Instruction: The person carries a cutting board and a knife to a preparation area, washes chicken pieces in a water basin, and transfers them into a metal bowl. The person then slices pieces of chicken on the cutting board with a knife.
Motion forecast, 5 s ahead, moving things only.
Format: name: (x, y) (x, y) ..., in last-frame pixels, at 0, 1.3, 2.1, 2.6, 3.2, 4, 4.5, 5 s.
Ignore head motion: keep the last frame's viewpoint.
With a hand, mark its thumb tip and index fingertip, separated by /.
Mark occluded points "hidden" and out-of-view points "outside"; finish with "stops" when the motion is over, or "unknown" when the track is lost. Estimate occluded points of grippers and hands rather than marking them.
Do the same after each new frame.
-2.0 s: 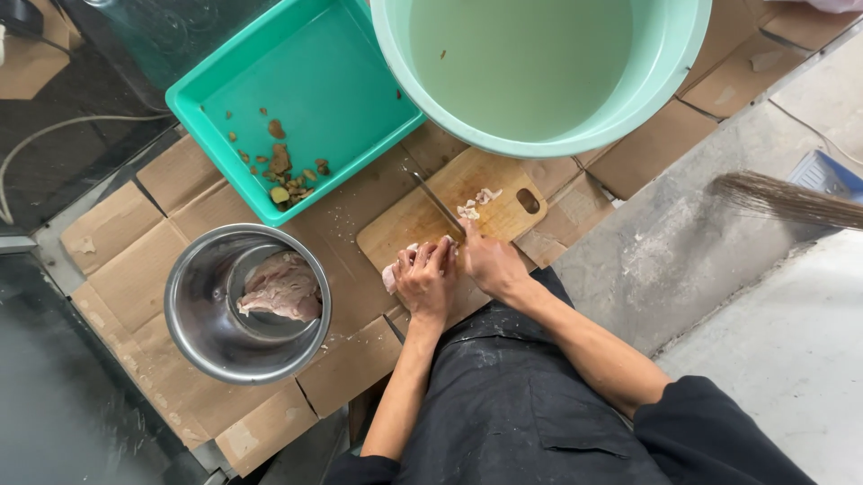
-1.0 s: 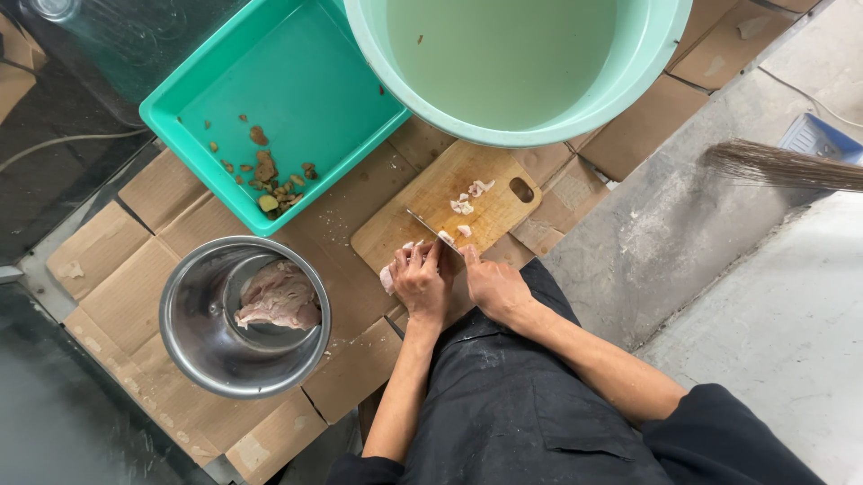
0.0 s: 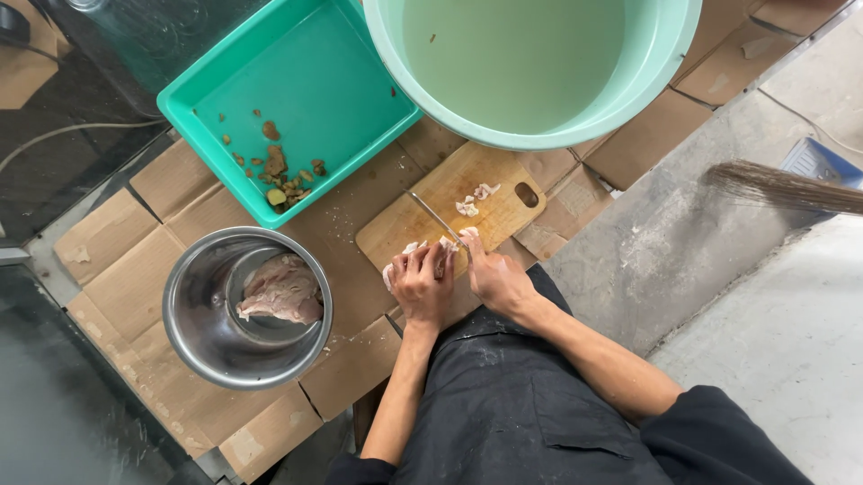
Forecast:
kitchen knife: (441, 222) (424, 224) (440, 229) (439, 233) (429, 224) (433, 235) (432, 239) (433, 211)
right hand: (472, 264)/(467, 233) (458, 253)/(454, 235) (474, 273)/(468, 244) (476, 272)/(468, 244) (463, 256)/(463, 233) (474, 277)/(464, 250) (470, 271)/(465, 252) (463, 247)/(462, 221)

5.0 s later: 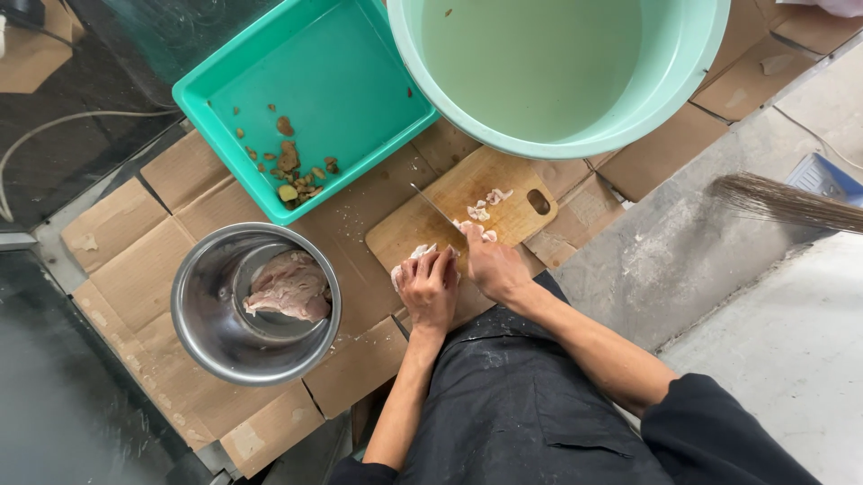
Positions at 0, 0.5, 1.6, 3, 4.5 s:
kitchen knife: (444, 214) (454, 230) (443, 211) (446, 245) (452, 244)
right hand: (472, 251)/(472, 225) (486, 269)/(486, 245) (470, 252)/(473, 231) (485, 282)/(481, 263) (485, 287)/(488, 256)

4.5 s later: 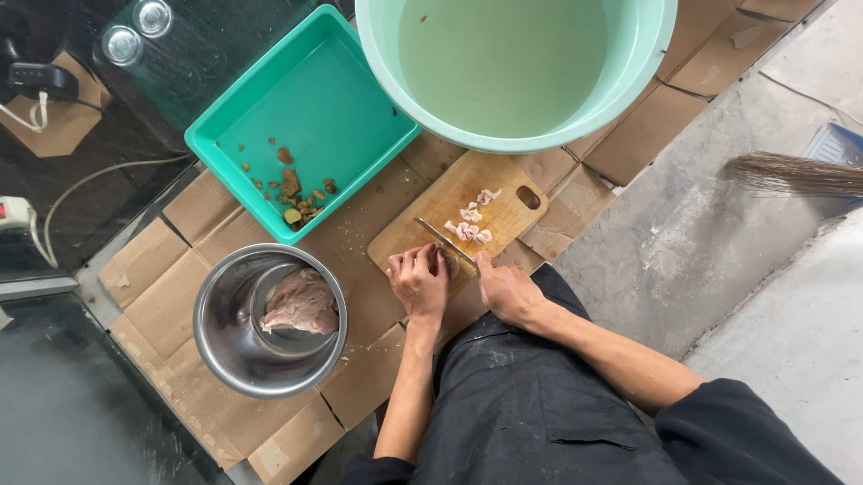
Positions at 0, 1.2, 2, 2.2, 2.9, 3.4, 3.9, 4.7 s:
kitchen knife: (449, 244) (464, 232) (463, 239) (459, 243) (454, 246) (451, 248) (450, 248) (428, 232)
right hand: (485, 282)/(484, 252) (494, 272)/(496, 239) (493, 275)/(493, 250) (491, 281)/(489, 257) (489, 285)/(484, 258) (488, 285)/(482, 260) (490, 281)/(484, 262) (466, 261)/(463, 242)

